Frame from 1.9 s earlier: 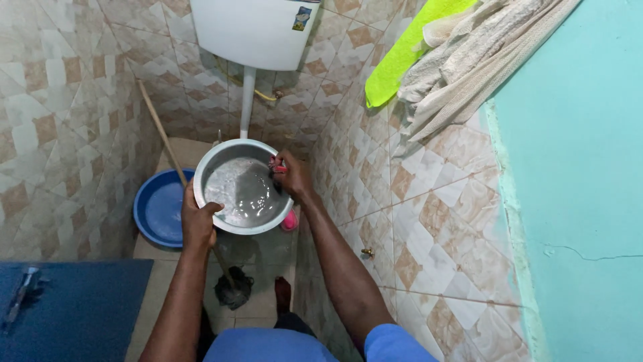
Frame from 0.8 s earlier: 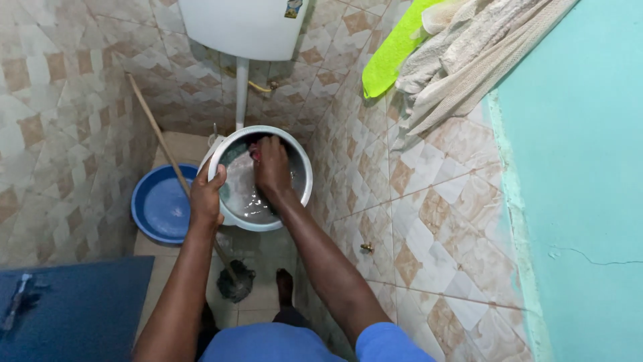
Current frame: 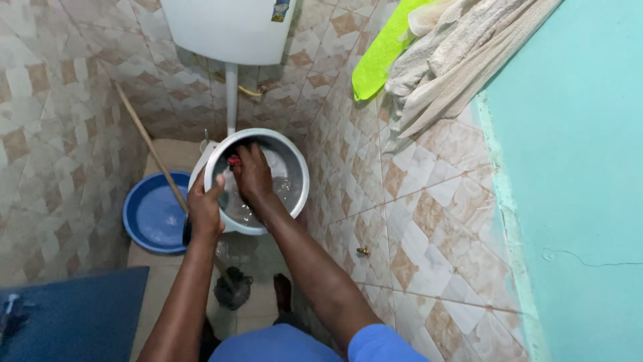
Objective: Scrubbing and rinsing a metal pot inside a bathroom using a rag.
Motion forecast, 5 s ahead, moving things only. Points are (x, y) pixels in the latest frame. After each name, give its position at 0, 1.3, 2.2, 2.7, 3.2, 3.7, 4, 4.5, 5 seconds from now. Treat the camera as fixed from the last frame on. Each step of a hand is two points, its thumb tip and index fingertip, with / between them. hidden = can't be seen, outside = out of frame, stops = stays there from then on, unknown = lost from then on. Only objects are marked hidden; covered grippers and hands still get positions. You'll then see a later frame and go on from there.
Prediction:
metal pot: (256, 181) (262, 173) (248, 173) (251, 172) (246, 170) (241, 174) (254, 172) (246, 173) (245, 169)
red rag: (234, 161) (245, 145) (212, 177) (216, 171) (212, 173) (207, 181) (238, 144) (234, 146) (213, 155)
left hand: (224, 177)/(215, 159) (231, 194)/(217, 160) (217, 187)/(206, 156) (221, 192)/(211, 159) (218, 190)/(204, 154) (213, 189)/(203, 155) (226, 193)/(212, 155) (218, 198)/(204, 159) (216, 188)/(200, 155)
right hand: (234, 165)/(235, 146) (233, 147)/(236, 142) (210, 183)/(210, 178) (209, 181)/(210, 170) (211, 174)/(211, 167) (205, 188)/(205, 187) (229, 148)/(231, 144) (221, 145)/(225, 142) (201, 167)/(208, 165)

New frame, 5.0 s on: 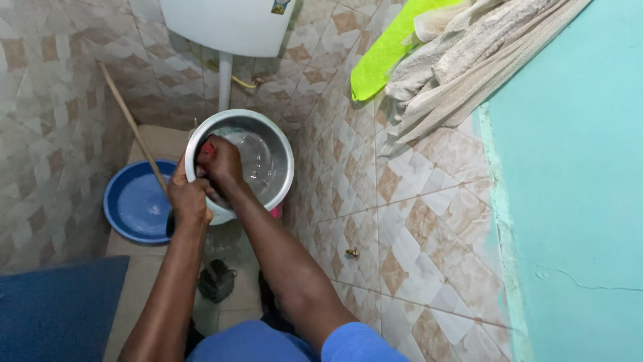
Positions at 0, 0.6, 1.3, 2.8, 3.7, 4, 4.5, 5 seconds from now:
metal pot: (240, 164) (235, 173) (238, 172) (245, 168) (228, 173) (228, 170) (233, 183) (234, 184)
red rag: (207, 149) (201, 174) (223, 157) (209, 162) (203, 195) (234, 172) (215, 193) (226, 211)
left hand: (209, 183)/(194, 148) (204, 195)/(194, 156) (212, 197)/(196, 154) (211, 181)/(202, 142) (195, 187)/(187, 152) (199, 190)/(188, 154) (203, 199)/(193, 163) (205, 199)/(194, 167)
right hand: (194, 160)/(201, 159) (197, 175)/(196, 167) (263, 152)/(276, 122) (213, 171)/(210, 162) (204, 202)/(200, 193) (236, 177)/(234, 173) (219, 198)/(215, 192) (225, 215)/(225, 206)

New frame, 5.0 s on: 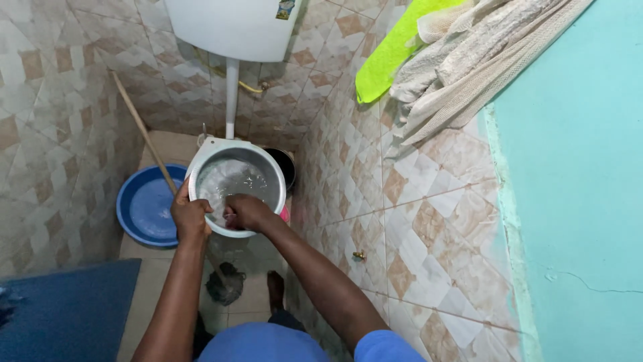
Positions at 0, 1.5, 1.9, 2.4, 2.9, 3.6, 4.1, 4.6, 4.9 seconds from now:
metal pot: (237, 188) (262, 182) (256, 168) (244, 156) (244, 179) (241, 166) (236, 172) (236, 167) (233, 167)
red rag: (229, 215) (266, 144) (281, 135) (297, 146) (241, 150) (237, 133) (229, 144) (221, 157) (216, 164)
left hand: (208, 203)/(198, 172) (265, 192)/(262, 190) (239, 163)/(244, 167) (209, 149)/(223, 148) (219, 159)/(234, 161) (227, 157)/(230, 169) (218, 163)/(226, 170) (230, 165)/(231, 177) (214, 164)/(224, 178)
right hand: (228, 219)/(228, 210) (268, 147)/(278, 137) (271, 141)/(281, 137) (293, 139)/(292, 136) (231, 185)/(230, 163) (240, 134)/(239, 118) (227, 175)/(228, 152) (240, 131)/(237, 123) (222, 170)/(223, 146)

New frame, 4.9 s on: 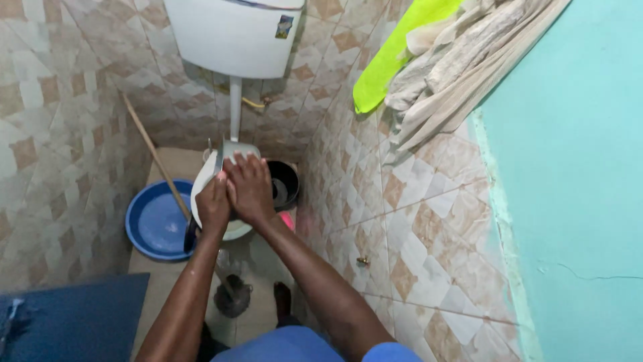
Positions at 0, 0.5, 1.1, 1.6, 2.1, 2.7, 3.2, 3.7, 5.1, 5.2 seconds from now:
metal pot: (239, 177) (240, 184) (242, 170) (230, 185) (236, 176) (253, 174) (227, 175) (236, 163) (246, 184) (239, 189)
red rag: (222, 175) (241, 160) (260, 144) (245, 185) (256, 160) (269, 134) (259, 162) hidden hidden (239, 196)
left hand: (221, 175)/(230, 188) (228, 181)/(228, 192) (227, 189)/(232, 195) (241, 174)/(238, 175) (251, 198)/(242, 199) (259, 213)/(248, 207) (247, 174)/(243, 173) (218, 168)/(227, 176) (220, 185)/(227, 190) (229, 192)/(231, 196)
right hand: (228, 180)/(229, 157) (236, 169)/(236, 149) (248, 122)/(240, 131) (245, 171)/(239, 151) (259, 137)/(248, 137) (273, 130)/(258, 137) (273, 141)/(254, 136) (223, 169)/(224, 142) (230, 178)/(236, 156) (241, 163)/(244, 150)

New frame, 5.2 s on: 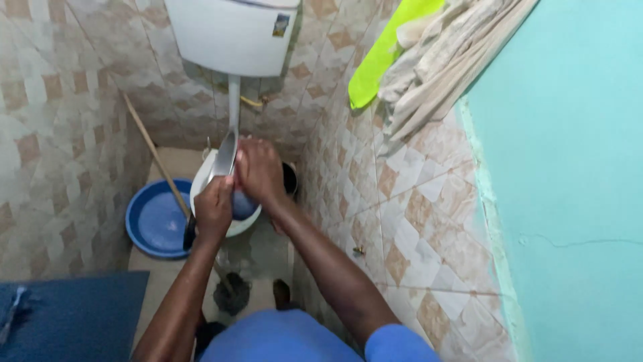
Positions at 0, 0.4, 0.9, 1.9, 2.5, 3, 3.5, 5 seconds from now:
metal pot: (237, 176) (234, 177) (246, 182) (234, 194) (221, 174) (225, 181) (218, 170) (235, 180)
red rag: (237, 182) (251, 170) (267, 157) (237, 182) (234, 203) (239, 182) (225, 179) (260, 151)
left hand: (228, 178)/(229, 182) (230, 178)/(227, 182) (225, 189)/(228, 191) (225, 159)/(232, 173) (222, 172)/(230, 178) (227, 184)/(228, 195) (212, 168)/(216, 179) (221, 203)/(227, 189)
right hand: (239, 150)/(242, 137) (231, 151)/(232, 136) (242, 143)/(239, 133) (230, 153)/(231, 135) (222, 163)/(223, 143) (232, 145)/(231, 133) (217, 148)/(221, 136) (233, 114)/(223, 124)

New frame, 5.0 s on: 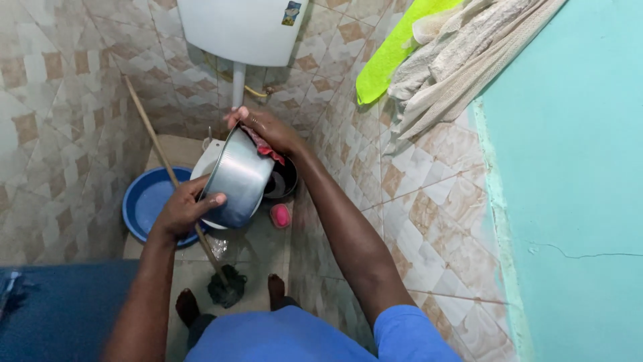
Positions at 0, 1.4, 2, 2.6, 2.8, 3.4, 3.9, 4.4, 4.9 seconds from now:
metal pot: (239, 177) (227, 165) (235, 180) (250, 168) (241, 177) (217, 182) (216, 167) (216, 160) (205, 157)
red rag: (266, 149) (244, 181) (235, 190) (271, 145) (257, 166) (234, 195) (230, 187) (220, 161) (221, 151)
left hand: (224, 199)/(231, 185) (227, 165)/(230, 173) (225, 170)/(229, 181) (230, 188)/(234, 195) (242, 192)/(238, 163) (221, 166)/(229, 156) (189, 156)/(215, 161) (216, 167)/(222, 164) (215, 163)/(218, 174)
right hand: (242, 110)/(230, 119) (236, 134)/(238, 135) (232, 155)/(238, 137) (255, 121)/(244, 123) (252, 135)/(245, 133) (224, 178)/(225, 166) (228, 167)/(237, 138) (217, 153)/(221, 131) (221, 116)/(221, 106)

